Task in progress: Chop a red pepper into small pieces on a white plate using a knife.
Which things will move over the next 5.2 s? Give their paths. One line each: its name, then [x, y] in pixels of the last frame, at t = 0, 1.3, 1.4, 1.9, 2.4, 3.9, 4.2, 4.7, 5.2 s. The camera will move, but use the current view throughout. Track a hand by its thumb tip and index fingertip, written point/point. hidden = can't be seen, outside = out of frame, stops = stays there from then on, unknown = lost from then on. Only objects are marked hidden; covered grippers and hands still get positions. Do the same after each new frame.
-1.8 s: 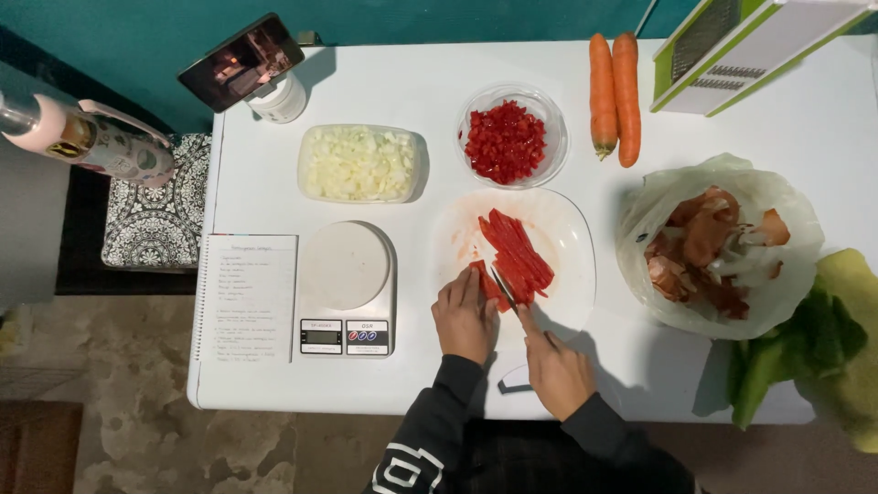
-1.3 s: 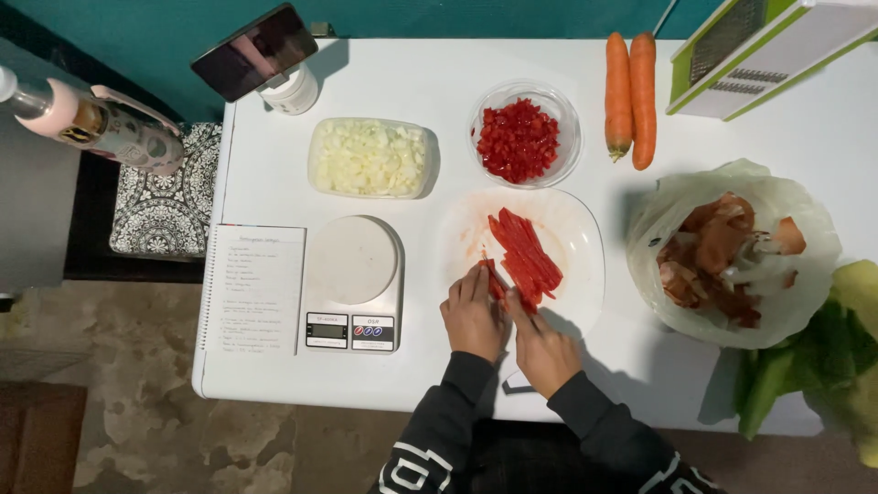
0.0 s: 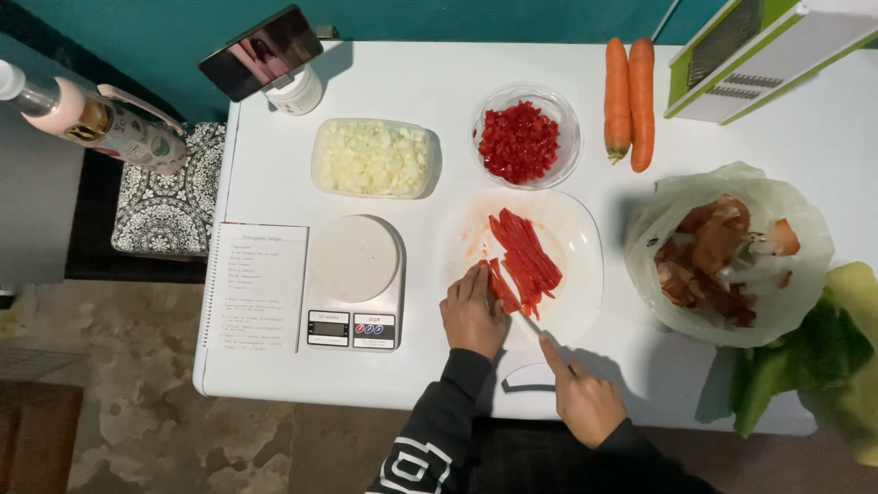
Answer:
blue-handled knife: [539, 333] [507, 292] [501, 285] [498, 280] [498, 287] [502, 287] [498, 288] [496, 294] [503, 304]
right hand: [567, 380]/[549, 336] [520, 329]/[512, 291] [518, 323]/[510, 287] [517, 322]/[507, 281] [520, 333]/[509, 290] [516, 326]/[507, 288] [514, 324]/[505, 287] [510, 329]/[503, 287] [525, 347]/[510, 304]

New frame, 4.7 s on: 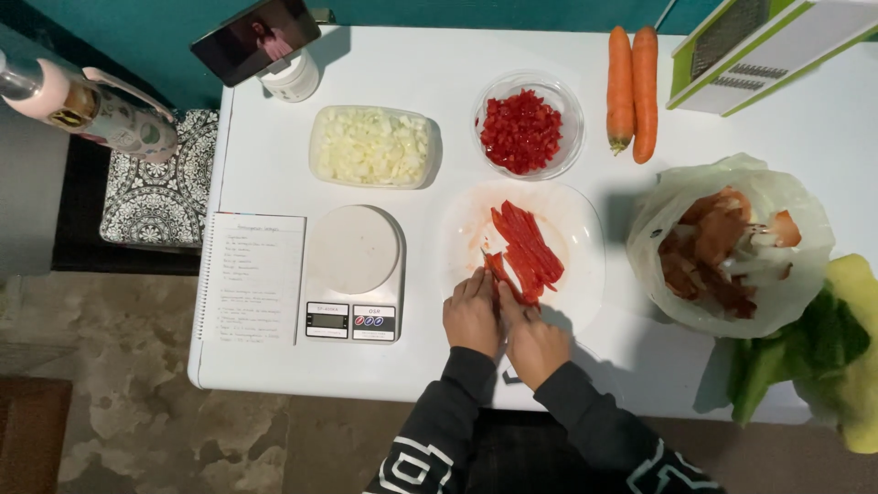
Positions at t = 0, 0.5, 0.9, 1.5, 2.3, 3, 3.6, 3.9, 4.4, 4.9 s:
blue-handled knife: [499, 290] [507, 300] [512, 307] [541, 337] [559, 327] [595, 344] [586, 313] [591, 300] [589, 303] [576, 280]
white plate: [525, 255] [525, 255] [525, 255] [525, 255] [522, 269] [524, 279] stops
left hand: [494, 300]/[487, 272] [500, 303]/[489, 274] [500, 302]/[489, 271] [496, 304]/[490, 276] [484, 324]/[477, 300] [528, 354]/[532, 333] [528, 299]/[532, 280] [517, 276]/[527, 254] [535, 285]/[540, 234] [542, 284]/[536, 236]
right hand: [514, 326]/[507, 283] [528, 344]/[514, 300] [536, 360]/[525, 313] [569, 380]/[551, 333] [571, 358]/[573, 335] [621, 359]/[612, 340] [598, 332]/[591, 313] [604, 319]/[598, 303] [610, 330]/[601, 313] [579, 318]/[581, 286]

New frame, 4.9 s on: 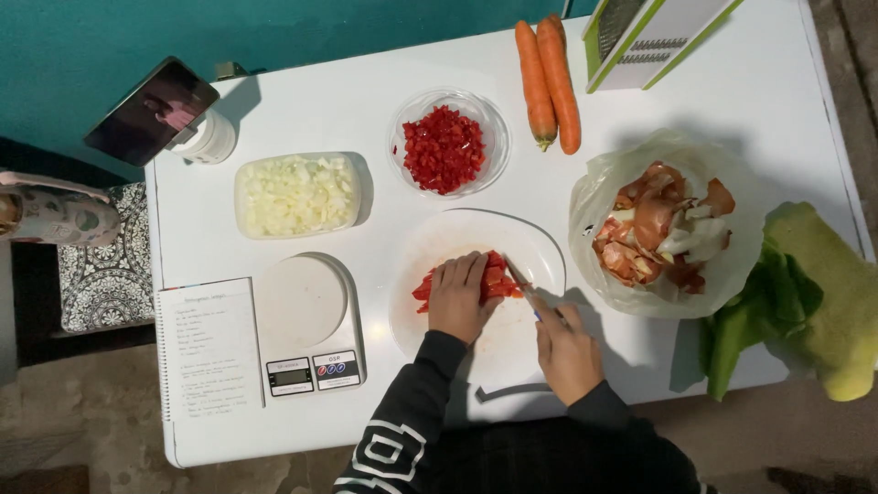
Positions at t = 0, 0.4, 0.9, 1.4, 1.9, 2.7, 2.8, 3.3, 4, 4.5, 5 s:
blue-handled knife: [530, 292] [521, 305] [521, 288] [517, 287] [529, 315] [505, 284] [499, 277] [523, 316] [507, 301] [512, 305] [510, 308]
red pepper strips: [473, 280] [469, 277] [462, 282] [459, 282] [457, 284] stops
left hand: [499, 300]/[482, 254] [500, 300]/[482, 253] [497, 294]/[486, 256] [497, 294]/[491, 261] [496, 289]/[491, 264] [493, 292]/[492, 277] [494, 293]/[492, 278] [495, 298]/[485, 279] [492, 291]/[485, 280] [493, 293]/[486, 278] [489, 298]/[480, 284]
right hand: [539, 330]/[536, 297] [531, 345]/[532, 311] [529, 322]/[524, 292] [530, 330]/[520, 298] [546, 351]/[531, 318] [519, 324]/[509, 292] [517, 323]/[507, 291] [538, 351]/[528, 323] [522, 339]/[509, 306] [532, 341]/[517, 310] [527, 347]/[513, 315]

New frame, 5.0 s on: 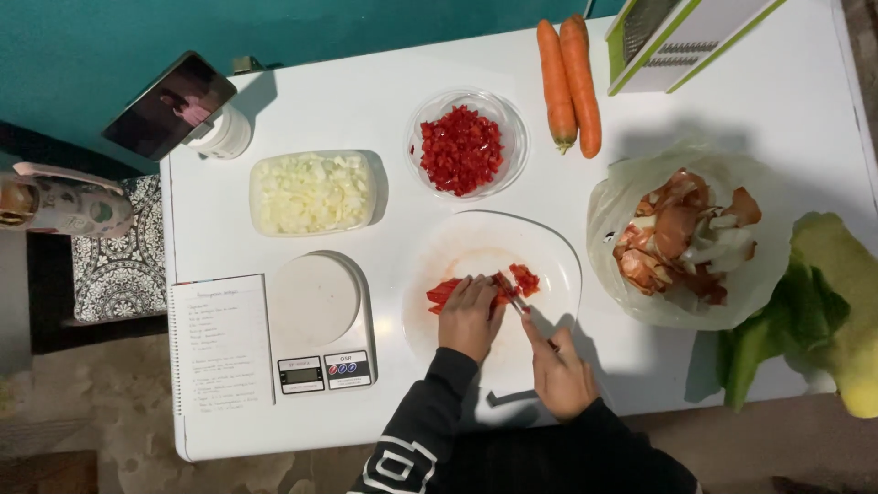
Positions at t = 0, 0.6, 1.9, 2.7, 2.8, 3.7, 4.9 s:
blue-handled knife: [523, 312] [526, 316] [526, 308] [540, 319] [548, 326] [538, 322] [522, 321]
right hand: [540, 352]/[526, 320] [540, 349]/[524, 314] [544, 350]/[530, 317] [565, 358]/[542, 327] [571, 363]/[549, 332] [559, 368]/[539, 328] [545, 364]/[529, 334]

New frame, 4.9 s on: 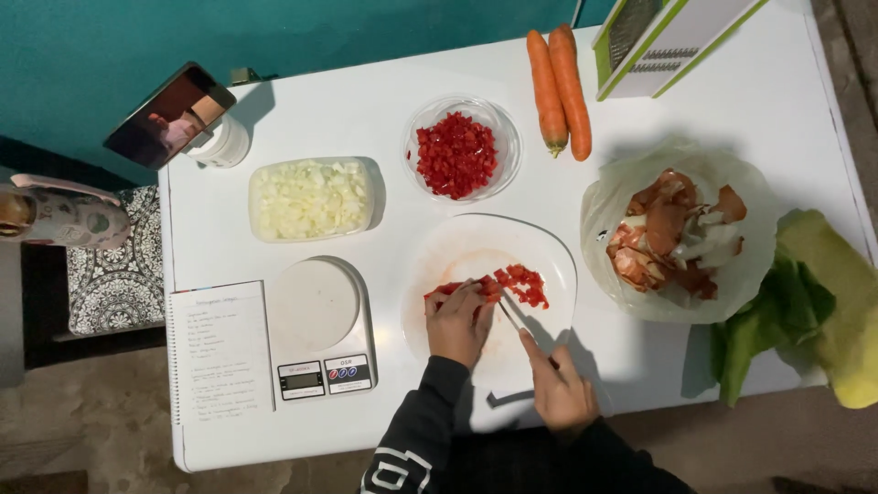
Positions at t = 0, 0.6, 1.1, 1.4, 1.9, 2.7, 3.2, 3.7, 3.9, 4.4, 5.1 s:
blue-handled knife: [517, 324] [516, 317] [493, 287] [515, 320] [507, 303] [506, 318] [516, 325] [502, 321] [498, 319] [493, 314] [505, 296]
left hand: [490, 303]/[484, 299] [492, 302]/[484, 297] [491, 304]/[485, 297] [489, 301]/[483, 296] [491, 308]/[481, 294] [485, 306]/[476, 295] [485, 307]/[475, 295] [482, 314]/[467, 296] stops
right hand: [541, 366]/[525, 336] [534, 357]/[520, 324] [514, 332]/[499, 296] [541, 363]/[519, 324] [528, 344]/[516, 310] [527, 353]/[508, 318] [538, 362]/[519, 323] [528, 359]/[509, 327] [524, 357]/[502, 324] [518, 350]/[499, 316] [527, 336]/[510, 301]

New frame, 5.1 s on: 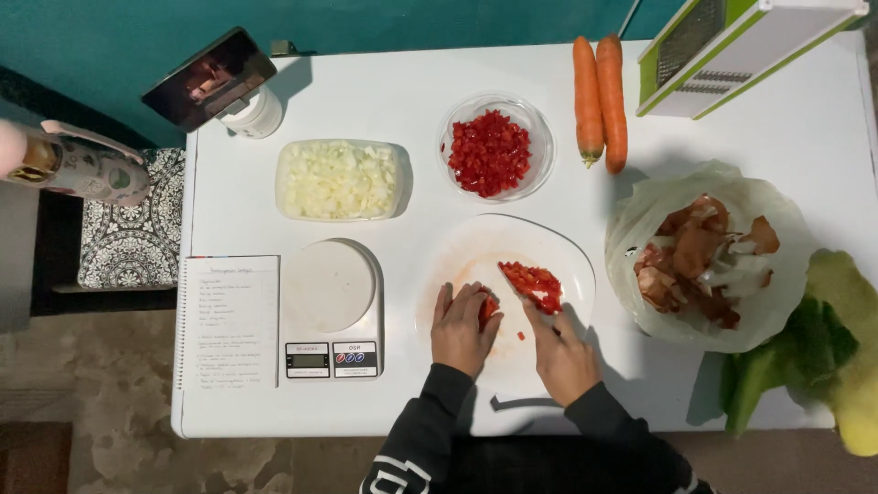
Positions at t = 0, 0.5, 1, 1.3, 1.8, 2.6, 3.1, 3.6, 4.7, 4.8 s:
blue-handled knife: [523, 298] [509, 320] [521, 326] [518, 326] [511, 320] [495, 315] [506, 324] [499, 323] [511, 333] [503, 317]
left hand: [495, 313]/[483, 295] [491, 330]/[470, 314] [481, 330]/[480, 314] [487, 323]/[481, 303] stops
right hand: [540, 341]/[527, 303] [531, 363]/[515, 329] [544, 363]/[533, 331] [540, 363]/[528, 331] [532, 360]/[519, 328] [515, 350]/[501, 317] [533, 364]/[515, 329] [521, 361]/[506, 331] [542, 372]/[520, 337] [534, 358]/[513, 324]

